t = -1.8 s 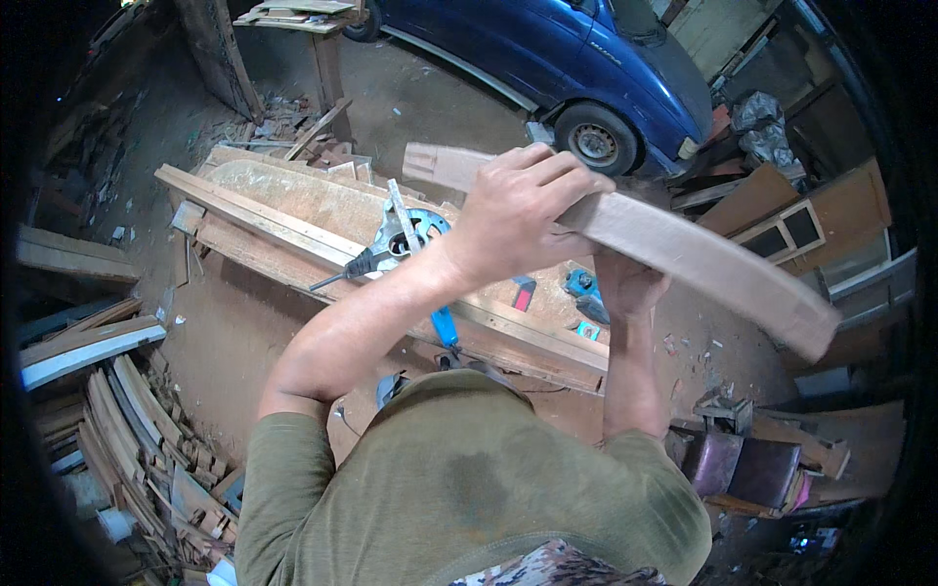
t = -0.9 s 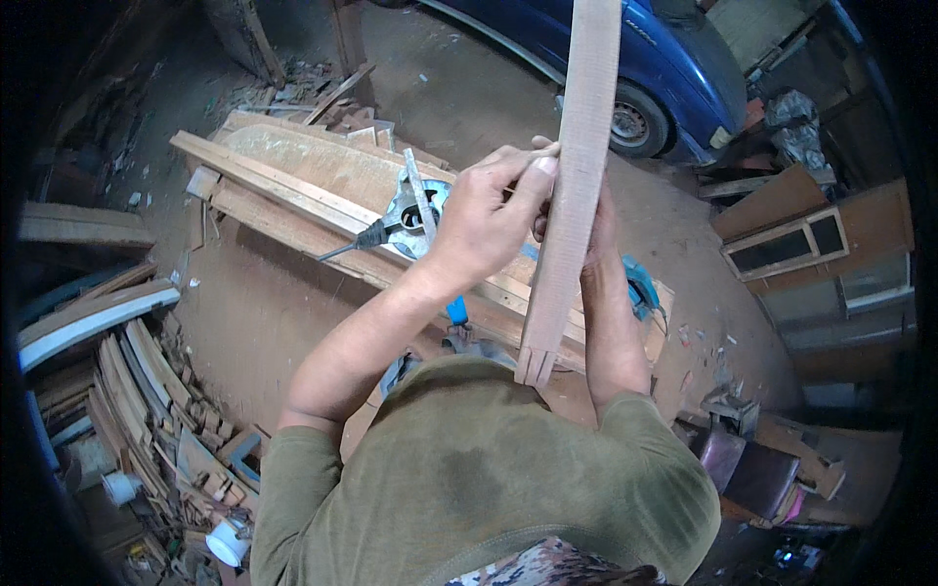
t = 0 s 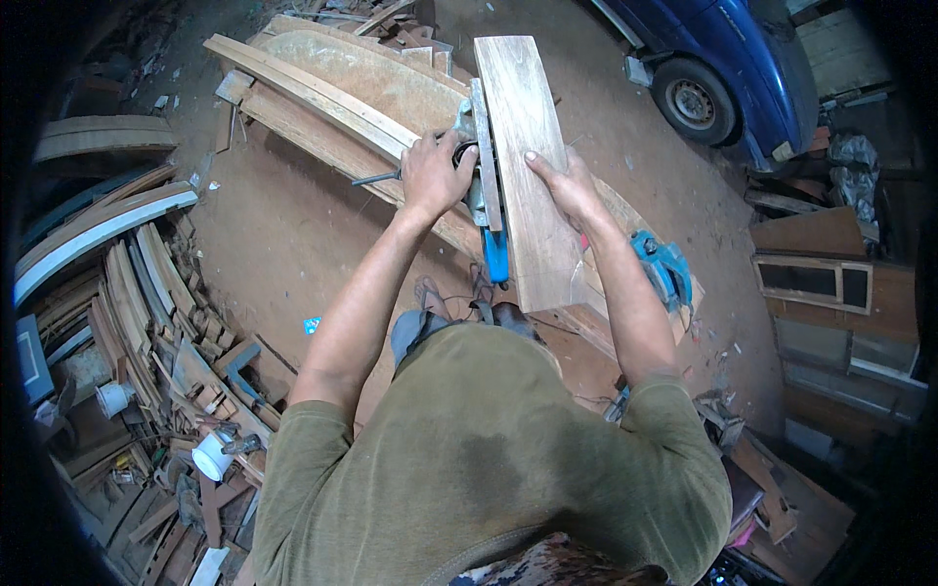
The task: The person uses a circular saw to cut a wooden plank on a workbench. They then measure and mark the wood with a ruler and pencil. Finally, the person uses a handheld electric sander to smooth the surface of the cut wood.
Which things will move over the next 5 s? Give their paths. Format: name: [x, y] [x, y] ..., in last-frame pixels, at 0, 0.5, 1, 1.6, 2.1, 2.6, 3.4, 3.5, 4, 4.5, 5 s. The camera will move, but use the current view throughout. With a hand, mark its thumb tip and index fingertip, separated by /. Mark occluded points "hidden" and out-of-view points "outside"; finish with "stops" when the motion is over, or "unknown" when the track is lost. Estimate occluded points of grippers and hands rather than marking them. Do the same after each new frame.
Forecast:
curved wooden plank with slotted ends: [529, 173] [530, 173] [580, 191] [617, 192] [610, 193] [602, 165] [602, 165] [599, 158] [502, 124] [232, 224] [216, 238]
left hand: [472, 154]/[462, 139] [477, 153]/[463, 140] [473, 151]/[464, 137] [469, 152]/[460, 137] [482, 122]/[483, 136] outside [607, 256]/[599, 202] [609, 252]/[597, 196] [513, 200]/[479, 144] [237, 310]/[219, 265] [218, 304]/[200, 267]
right hand: [528, 156]/[540, 145] [530, 164]/[546, 147] [599, 179]/[574, 177] [647, 215]/[598, 190] [645, 206]/[583, 187] [632, 193]/[577, 195] [622, 153]/[576, 155] [621, 146]/[575, 150] [541, 102]/[489, 95] [392, 286]/[404, 271] [479, 260]/[488, 239]

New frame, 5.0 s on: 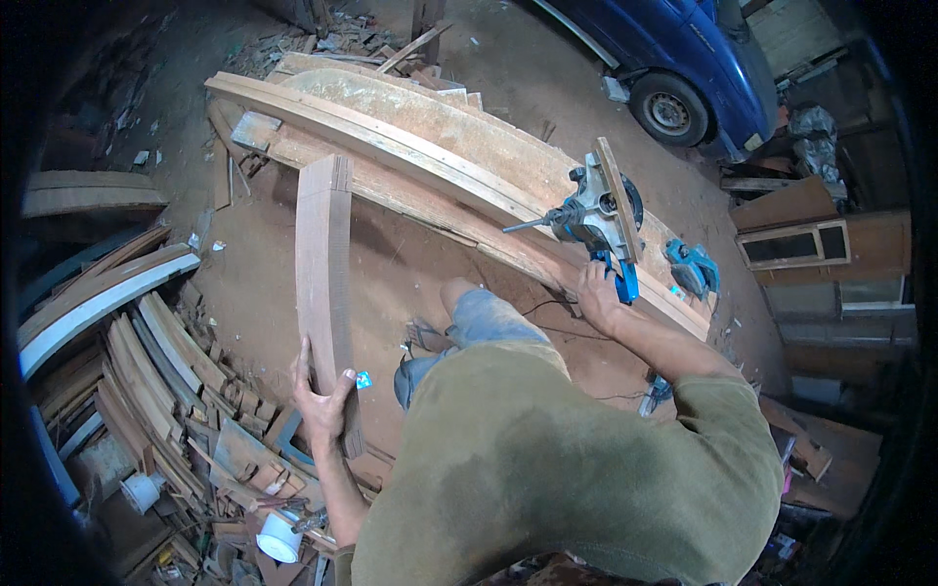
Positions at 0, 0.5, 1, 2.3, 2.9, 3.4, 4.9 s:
curved wooden plank with slotted ends: [325, 300] [347, 197] [445, 98] [449, 124] [449, 124] [449, 124] [573, 212]
blue and silver electric router: [601, 215] [601, 221] [616, 188] hidden [420, 322] [424, 309] [369, 410]
pair of long wooden strips: [462, 179] [462, 179] [462, 179] [497, 214] [418, 186] [409, 183] [426, 161]
left hand: [353, 376]/[307, 337] [345, 266]/[313, 220] [416, 127]/[417, 93] [455, 203]/[479, 176] [368, 156]/[388, 136] [318, 128]/[335, 112] [502, 195]/[523, 164]
right hand: [585, 286]/[590, 268] [591, 293]/[593, 286] [608, 266]/[609, 247] [359, 345]/[353, 352] [393, 353]/[389, 361] [408, 334]/[402, 342] [360, 409]/[353, 407]

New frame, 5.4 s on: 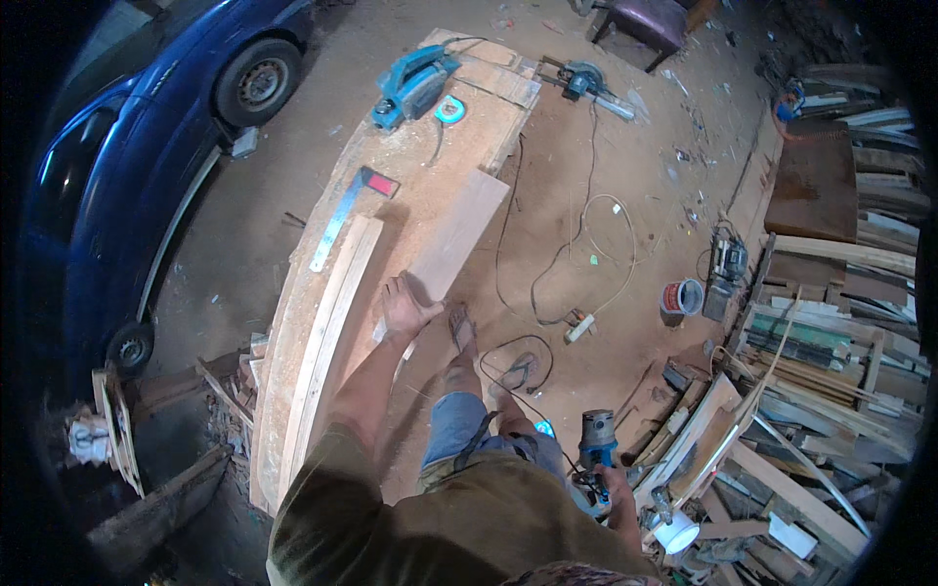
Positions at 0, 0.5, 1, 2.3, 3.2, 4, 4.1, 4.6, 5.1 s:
curved wooden plank with slotted ends: [451, 249] [476, 176] [475, 180] [503, 290] stops
blue and silver electric router: [594, 461] [588, 417] [556, 368] [614, 363] stops
white power strip: [579, 328] [579, 328] [579, 328] [579, 328] [558, 336] [543, 365] [542, 366] [533, 363] [545, 383]
cord with orange plug: [577, 314] [577, 314] [577, 314] [577, 314] [567, 322] [559, 350] [557, 350] [548, 347] [560, 359]
dark cord with black plug: [570, 321] [570, 321] [570, 321] [570, 321] [560, 330] [555, 357] [554, 355] [581, 344] [570, 338]
black router cord and plug: [520, 362] [520, 362] [520, 362] [535, 389] [567, 343] [557, 373] [557, 373] [569, 366] [591, 344]
left hand: [442, 307]/[401, 275] [476, 231]/[436, 196] [462, 270]/[450, 254] [538, 376]/[534, 364] [529, 342]/[530, 346] [554, 347]/[554, 348] [552, 347]/[550, 350] [546, 342]/[547, 346] [553, 345]/[559, 352]
right hand: [597, 469]/[597, 466] [590, 434]/[590, 431] [551, 402]/[559, 388] [526, 397]/[531, 393] [561, 340]/[557, 344] [552, 357]/[558, 347] [554, 353]/[558, 347] [577, 339]/[577, 344] [575, 338]/[581, 338]

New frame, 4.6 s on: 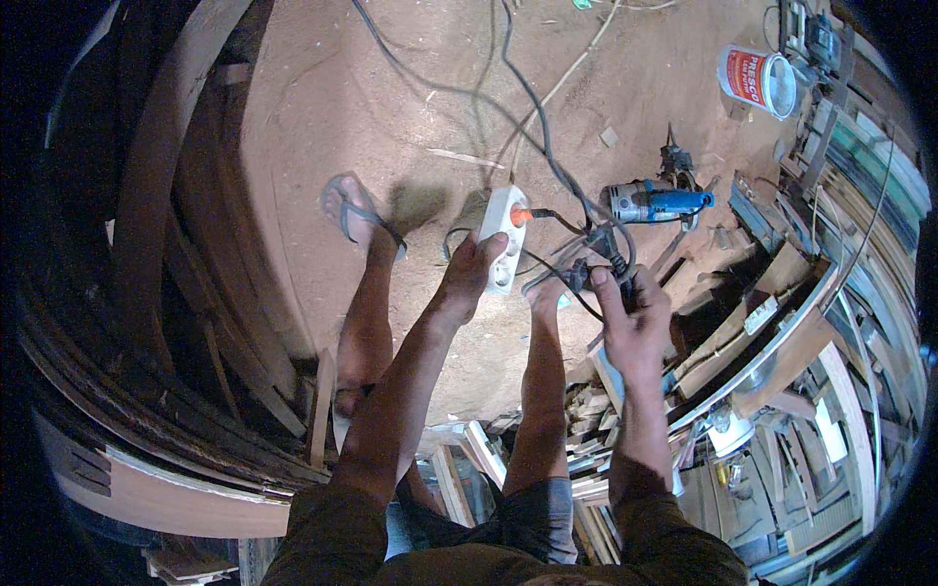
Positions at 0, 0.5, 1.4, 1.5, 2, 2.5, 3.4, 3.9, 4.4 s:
white power strip: [503, 239] [536, 267] [505, 252] [519, 255] [541, 257] [545, 257] [412, 128] [598, 82] [598, 82]
cord with orange plug: [522, 217] [555, 235] [695, 253] [713, 237] [688, 77] stops
dark cord with black plug: [601, 240] [569, 210] [567, 94] [567, 94] [567, 94] [567, 94] [567, 94] hidden hidden
black router cord and plug: [577, 274] [615, 192] [750, 212] [786, 199] [617, 274] [550, 267] [408, 123] [550, 48] [550, 48]
left hand: [510, 240]/[519, 237] [528, 250]/[547, 253] [523, 255]/[528, 252] [523, 254]/[528, 252] [542, 253]/[552, 247] [539, 248]/[553, 245] [480, 166]/[479, 156] [889, 318]/[892, 233] [472, 461]/[447, 445]
right hand: [591, 275]/[593, 278] [585, 271]/[602, 251] [709, 264]/[727, 250] [739, 253]/[758, 236] [636, 296]/[635, 288] [572, 284]/[580, 272] [568, 422]/[565, 414] [724, 434]/[739, 382] [637, 429]/[631, 426]

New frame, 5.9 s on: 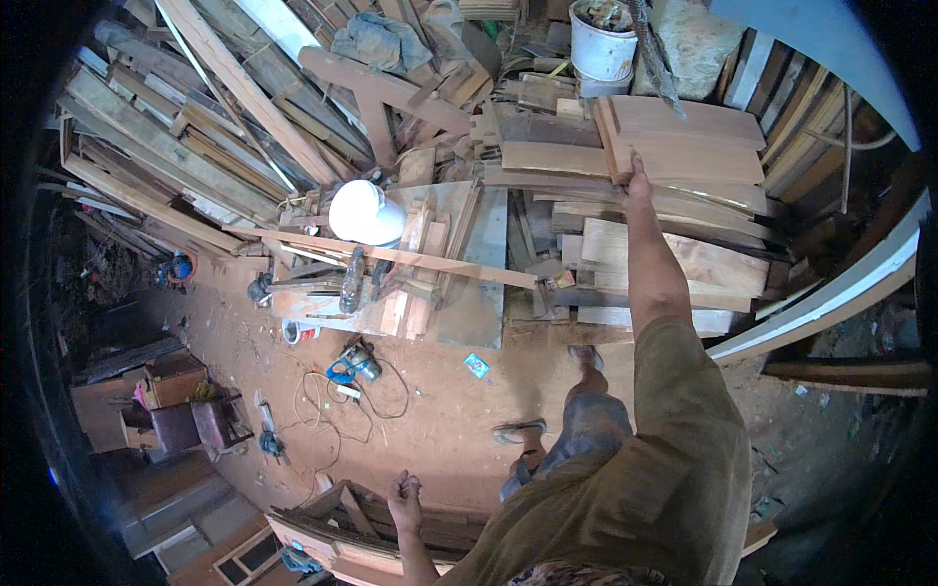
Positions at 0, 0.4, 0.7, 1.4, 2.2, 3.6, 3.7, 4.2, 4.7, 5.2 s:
wide wooden panel: [686, 146] [671, 169] [658, 213] [671, 217] [524, 376] outside outside outside outside outside
second curved wooden plank: [677, 117] [658, 139] [648, 172] [588, 242] [465, 576] outside outside outside outside outside
left hand: [415, 480]/[407, 473] [465, 484]/[452, 479] [564, 295]/[549, 267] [562, 329]/[520, 279] [517, 585]/[505, 584] outside outside outside outside outside
right hand: [637, 151]/[626, 169] [634, 203]/[627, 218] [634, 250]/[629, 249] [694, 263]/[700, 263] [577, 440]/[577, 401] outside outside outside outside outside

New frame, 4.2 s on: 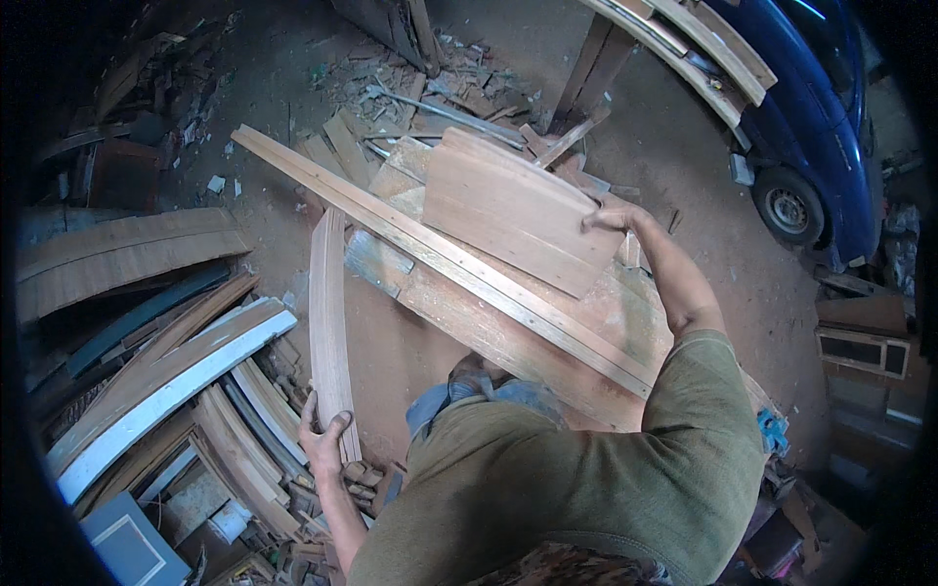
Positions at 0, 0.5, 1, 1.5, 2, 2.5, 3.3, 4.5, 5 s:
wide wooden panel: [520, 212] [516, 218] [506, 231] [521, 221] [521, 221] [521, 221] [521, 221] hidden hidden
second curved wooden plank: [330, 334] [368, 315] [422, 292] [530, 262] [635, 365] [643, 454] [710, 367] [709, 387] hidden
left hand: [344, 416]/[316, 393] [365, 403]/[334, 377] [400, 398]/[361, 355] [443, 367]/[430, 304] [544, 342]/[554, 339] [587, 454]/[631, 407] [678, 368]/[713, 335] [582, 437]/[578, 425] [511, 439]/[509, 430]
right hand: [584, 231]/[575, 190] [559, 212]/[579, 191] [544, 217]/[562, 203] [612, 233]/[584, 230] [699, 376]/[695, 364] [646, 476]/[645, 466] [494, 541]/[492, 540] [490, 495]/[482, 491] [529, 498]/[527, 497]

